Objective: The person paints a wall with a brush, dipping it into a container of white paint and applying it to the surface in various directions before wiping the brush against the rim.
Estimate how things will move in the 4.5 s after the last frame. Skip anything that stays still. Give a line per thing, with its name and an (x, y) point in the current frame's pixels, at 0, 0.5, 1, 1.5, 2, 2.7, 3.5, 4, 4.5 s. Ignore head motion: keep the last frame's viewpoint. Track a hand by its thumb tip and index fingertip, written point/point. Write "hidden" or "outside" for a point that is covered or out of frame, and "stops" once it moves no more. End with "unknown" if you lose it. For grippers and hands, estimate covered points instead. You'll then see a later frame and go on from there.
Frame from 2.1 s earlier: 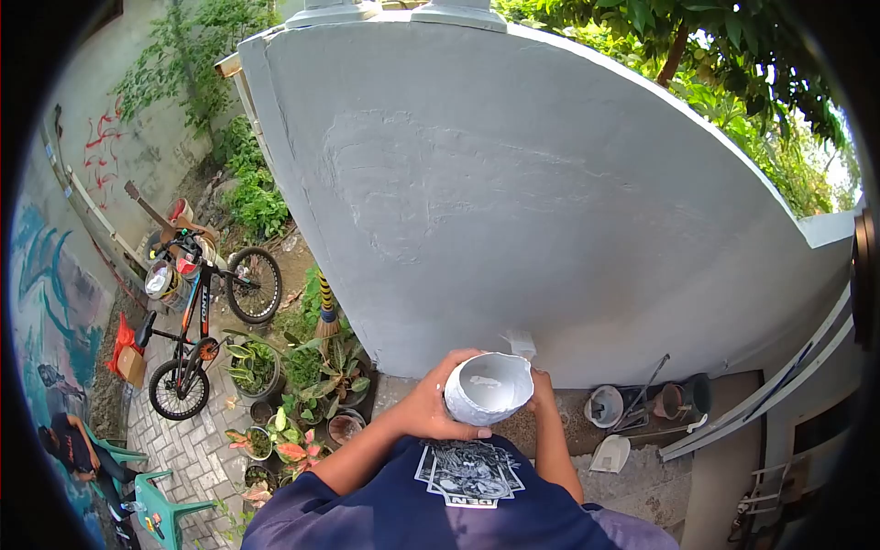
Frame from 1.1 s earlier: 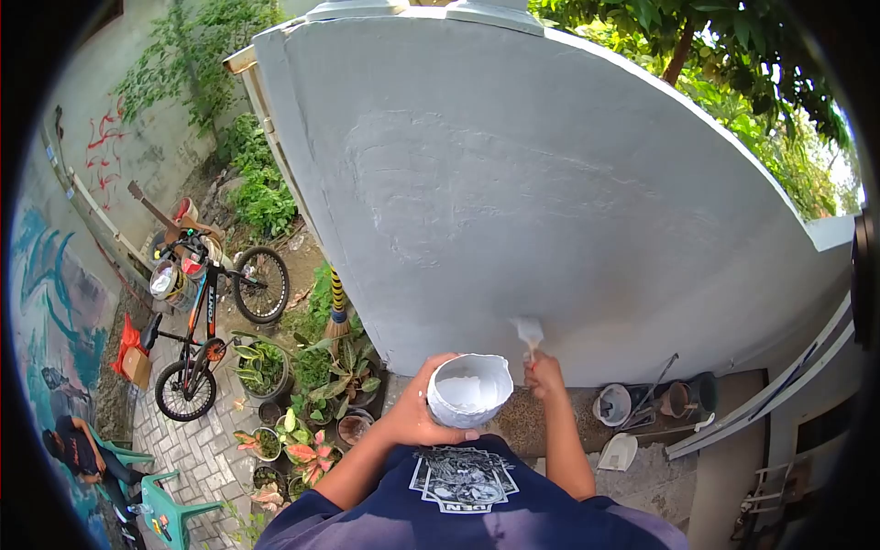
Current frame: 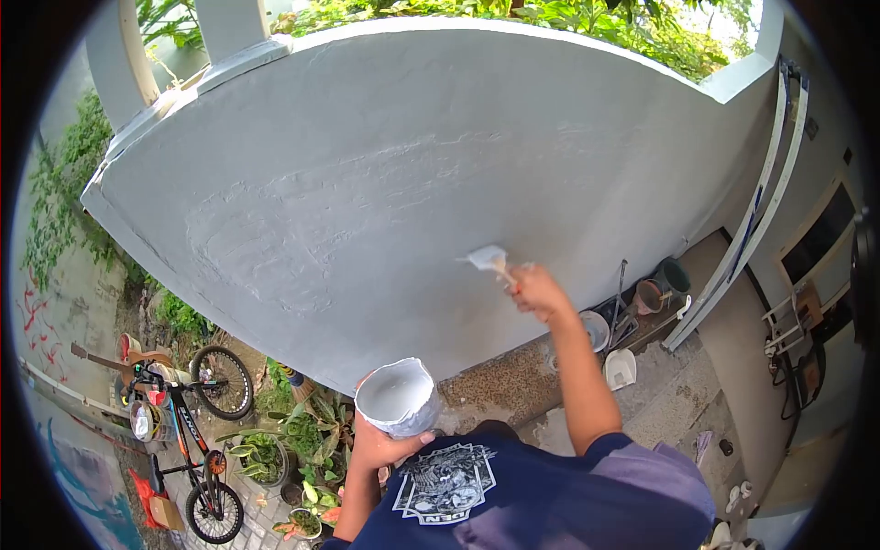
paintbrush with orange-tipped wooden handle: (498, 267) (537, 99) (507, 182) (545, 149) (540, 130) (547, 117) (525, 131) (562, 110) (510, 171)
small white paint container: (399, 399) (416, 379) (414, 391) (393, 386) (387, 375) (387, 370) (389, 375) (392, 381) (379, 383)
left hand: (432, 439)/(392, 377) (445, 422)/(413, 358) (443, 433)/(405, 366) (423, 425)/(386, 362) (413, 414)/(389, 354) (413, 411)/(386, 349) (414, 418)/(389, 356) (417, 423)/(391, 359) (408, 424)/(383, 364)
right hand: (507, 267)/(502, 280) (580, 110)/(541, 116) (519, 208)/(501, 213) (560, 195)/(566, 158) (570, 154)/(559, 134) (580, 139)/(570, 128) (553, 136)/(551, 135) (590, 133)/(583, 116) (529, 220)/(510, 186)

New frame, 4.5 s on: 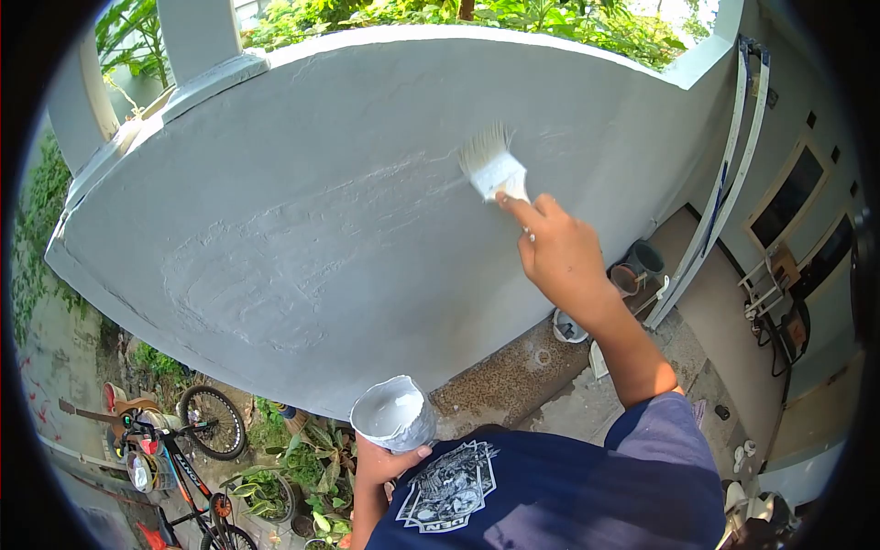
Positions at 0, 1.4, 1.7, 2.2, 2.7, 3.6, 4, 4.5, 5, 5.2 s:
paintbrush with orange-tipped wooden handle: (506, 186) (489, 365) (537, 332) (588, 321) (603, 303) (593, 313) (579, 312) (615, 275) (716, 249) (716, 248)
small white paint container: (393, 415) (485, 382) (575, 342) (632, 327) (631, 331) (631, 338) (630, 331) (634, 321) (658, 300) (662, 297)
left hand: (431, 452)/(393, 395) (523, 410)/(471, 364) (607, 366)/(563, 324) (658, 346)/(618, 312) unknown
right hand: (529, 234)/(508, 201) (503, 369)/(504, 363) (554, 338)/(547, 332) (603, 325)/(594, 321) (617, 306)/(612, 304) (597, 321)/(588, 323) (591, 320)/(583, 314) (631, 267)/(621, 266) (747, 254)/(733, 241) (747, 253)/(733, 242)

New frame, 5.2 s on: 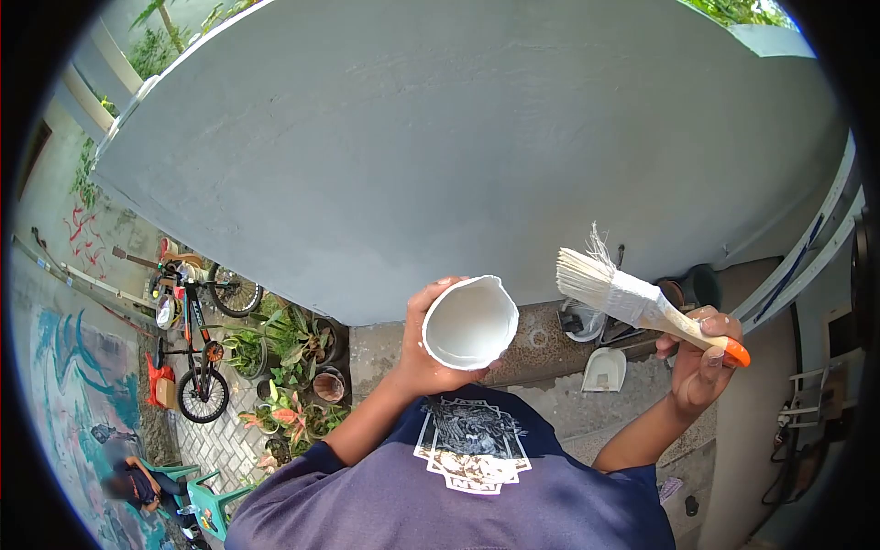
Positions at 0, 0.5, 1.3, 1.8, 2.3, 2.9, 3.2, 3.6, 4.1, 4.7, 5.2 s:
paintbrush with orange-tipped wooden handle: (650, 305) (653, 354) (643, 331) (576, 380) (556, 383) (549, 352) (554, 351) (561, 361) (682, 277) (631, 83) (587, 8)
small white paint container: (469, 323) (490, 335) (485, 348) (494, 351) (511, 353) (524, 334) (521, 323) (502, 320) (497, 315) (444, 313) (397, 278)
left hand: (496, 369)/(447, 284) (501, 371)/(468, 288) (492, 393)/(472, 307) (495, 390)/(484, 306) (508, 391)/(503, 311) (517, 372)/(510, 298) (518, 366)/(498, 287) (516, 360)/(490, 284) (510, 355)/(479, 285) (469, 352)/(429, 288) (422, 317)/(384, 257)
right hand: (717, 359)/(707, 315) (721, 428)/(717, 383) (707, 391)/(701, 351) (641, 457)/(641, 414) (584, 435)/(568, 421) (561, 394)/(553, 371) (568, 403)/(561, 398) (584, 414)/(574, 421) (716, 349)/(733, 319) (669, 131)/(659, 111) (612, 39)/(610, 33)

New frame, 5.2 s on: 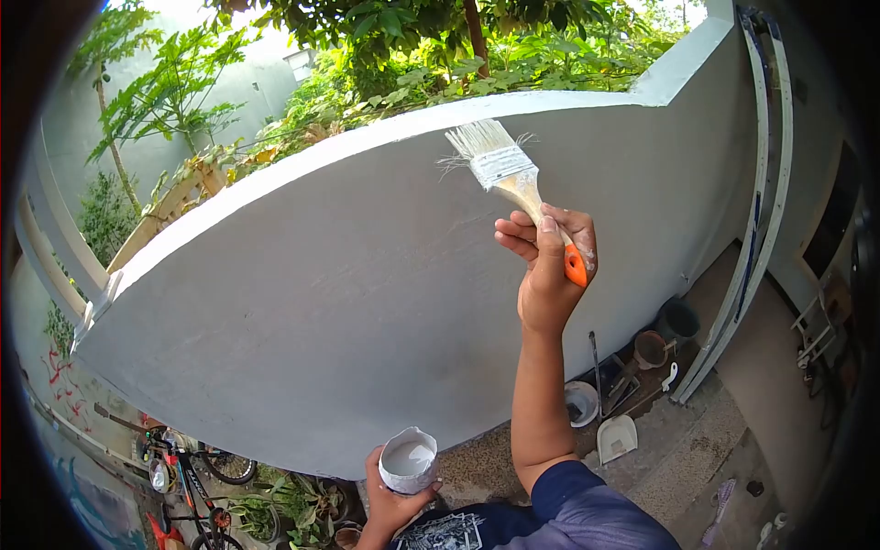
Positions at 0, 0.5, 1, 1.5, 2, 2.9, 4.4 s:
paintbrush with orange-tipped wooden handle: (520, 190) (508, 229) (504, 271) (505, 314) (506, 305) (493, 281) (490, 351)
small white paint container: (408, 461) (409, 448) (423, 453) (432, 460) (439, 467) (385, 453) (336, 453)
left hand: (441, 486)/(391, 445) (437, 475)/(394, 431) (448, 480)/(407, 434) (456, 489)/(416, 442) (464, 494)/(424, 448) (405, 488)/(375, 431) (348, 484)/(329, 433)
right hand: (548, 219)/(544, 210) (541, 248)/(536, 244) (520, 282)/(516, 286) (517, 321)/(515, 321) (515, 297)/(509, 304) (513, 291)/(507, 296) (505, 332)/(504, 341)

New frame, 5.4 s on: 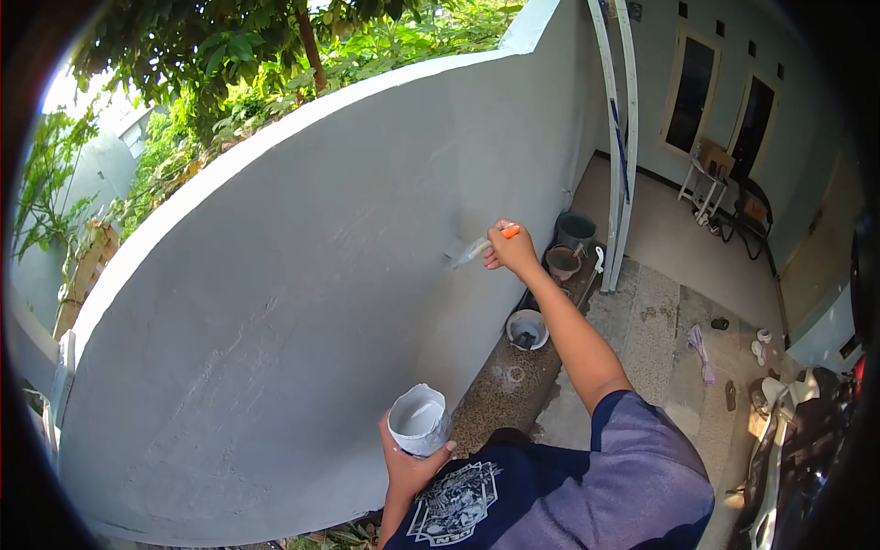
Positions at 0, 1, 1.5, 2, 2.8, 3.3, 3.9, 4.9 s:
paintbrush with orange-tipped wooden handle: (481, 245) (483, 271) (497, 100) (482, 153) (510, 142) (484, 159) (477, 163) (487, 247)
small white paint container: (419, 421) (415, 447) (413, 451) (403, 442) hidden hidden hidden (499, 359)
left hand: (454, 443)/(401, 407) (453, 466)/(396, 434) (456, 470)/(396, 439) (446, 461)/(386, 429) unknown
right hand: (491, 228)/(491, 235) (490, 264)/(487, 269) (523, 92)/(502, 94) (511, 135)/(495, 140) (534, 136)/(516, 138) (504, 146)/(493, 153) (487, 150)/(478, 158) (495, 247)/(491, 249)

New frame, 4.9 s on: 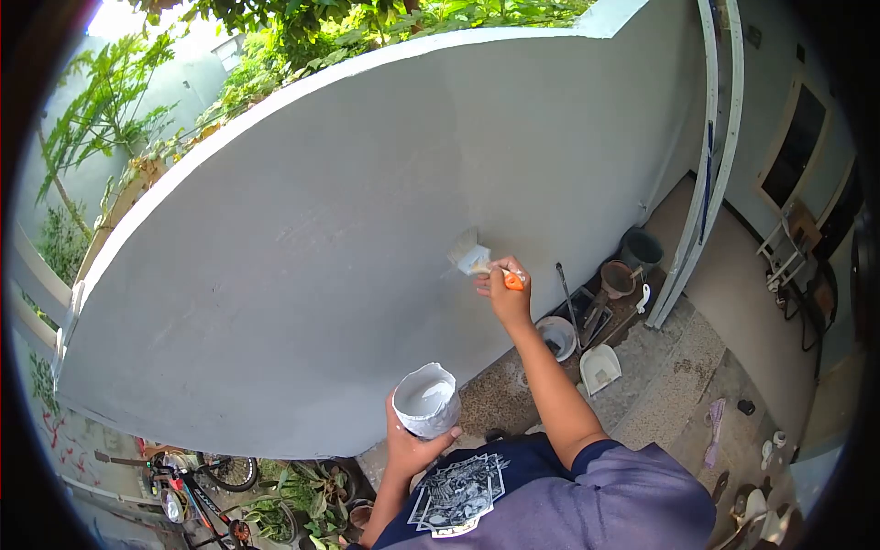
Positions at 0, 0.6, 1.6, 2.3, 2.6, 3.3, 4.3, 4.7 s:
paintbrush with orange-tipped wooden handle: (483, 265) (482, 90) (457, 157) (491, 235) (501, 225) (487, 216) (491, 303) (478, 116)
small white paint container: (426, 400) (454, 399) (397, 396) (368, 416) (353, 415) (371, 402) (403, 385) (400, 379)
left hand: (462, 431)/(411, 384) (493, 423)/(434, 384) (424, 431)/(384, 378) (385, 453)/(361, 392) (372, 451)/(347, 394) (392, 439)/(363, 379) (419, 423)/(393, 363) (421, 418)/(391, 356)
right hand: (492, 268)/(487, 269) (508, 82)/(490, 88) (477, 146)/(463, 150) (518, 238)/(507, 235) (530, 226)/(518, 224) (519, 225)/(507, 222) (495, 297)/(491, 301) (511, 126)/(496, 123)

